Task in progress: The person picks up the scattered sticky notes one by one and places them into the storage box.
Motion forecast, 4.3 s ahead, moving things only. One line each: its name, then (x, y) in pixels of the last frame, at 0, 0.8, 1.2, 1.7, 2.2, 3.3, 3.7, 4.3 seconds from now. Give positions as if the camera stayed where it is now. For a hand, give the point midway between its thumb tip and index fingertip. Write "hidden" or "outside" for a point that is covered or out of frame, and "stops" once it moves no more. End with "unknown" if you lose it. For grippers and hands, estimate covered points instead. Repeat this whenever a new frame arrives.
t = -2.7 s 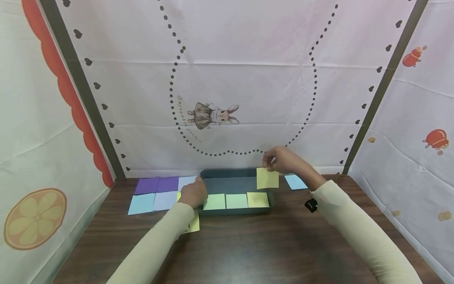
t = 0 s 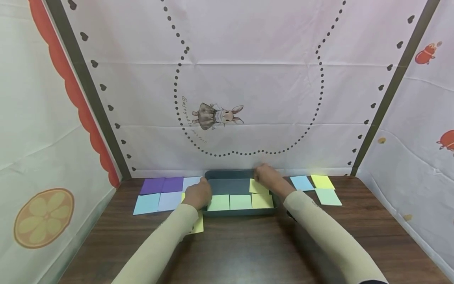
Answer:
right hand: (252, 178) (250, 179) (251, 176) (265, 167) (279, 171) (288, 187) stops

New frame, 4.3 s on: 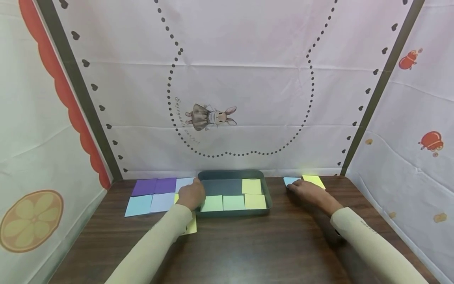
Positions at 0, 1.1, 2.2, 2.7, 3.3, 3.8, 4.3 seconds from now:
light blue sticky note: (292, 182) (270, 172) (233, 173) (226, 179) (228, 183) stops
right hand: (282, 187) (264, 173) (229, 176) (220, 184) (217, 193) stops

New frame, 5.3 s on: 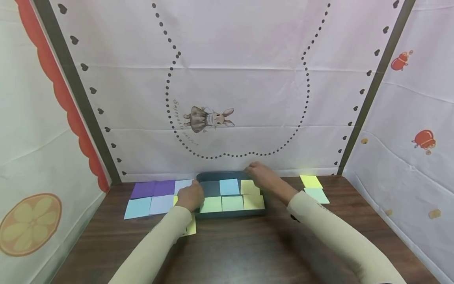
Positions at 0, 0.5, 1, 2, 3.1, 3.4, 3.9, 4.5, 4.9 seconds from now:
light green sticky note: (318, 196) (318, 196) (318, 196) (312, 195) (309, 194) (311, 194) (311, 192) (309, 190) (304, 184)
right hand: (238, 173) (265, 163) (283, 169) (301, 192) (296, 197) (302, 197) (301, 197) (307, 193) (301, 186)

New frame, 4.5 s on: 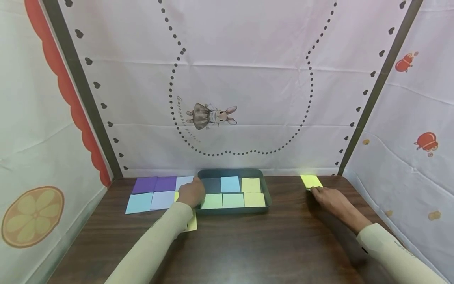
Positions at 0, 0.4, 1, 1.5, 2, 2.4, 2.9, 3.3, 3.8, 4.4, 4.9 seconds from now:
light green sticky note: (310, 189) (305, 184) (284, 175) (263, 170) (244, 170) (228, 173) (215, 173) (210, 174) (205, 181) stops
right hand: (307, 193) (301, 186) (279, 175) (261, 171) (241, 172) (225, 176) (212, 175) (207, 175) (201, 183) (196, 189) (196, 191)

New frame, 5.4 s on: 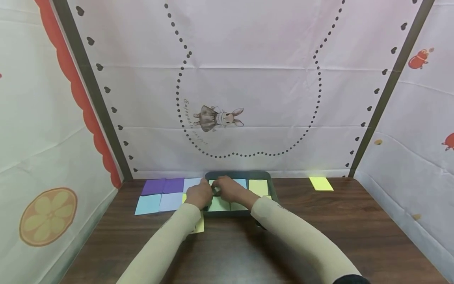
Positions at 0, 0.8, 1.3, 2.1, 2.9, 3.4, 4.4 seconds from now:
bright yellow sticky note: (321, 184) (321, 184) (321, 184) (316, 183) (311, 184) (309, 179) hidden
right hand: (207, 191) (230, 171) (267, 165) (303, 185) (302, 191) (303, 183) unknown

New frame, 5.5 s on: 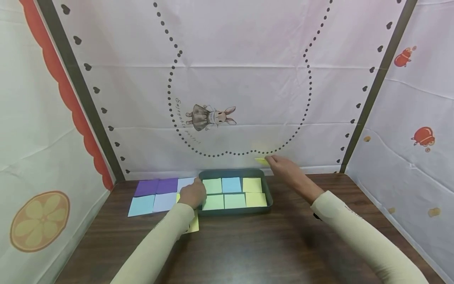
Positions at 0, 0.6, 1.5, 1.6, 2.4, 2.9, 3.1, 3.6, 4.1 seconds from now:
bright yellow sticky note: hidden (245, 175) (254, 181) (254, 181) (251, 180) (250, 179) (245, 181) (250, 184) (250, 184)
left hand: (190, 189) (191, 189) (191, 189) (191, 188) (191, 189) (192, 189) (192, 186) (176, 171) (139, 177)

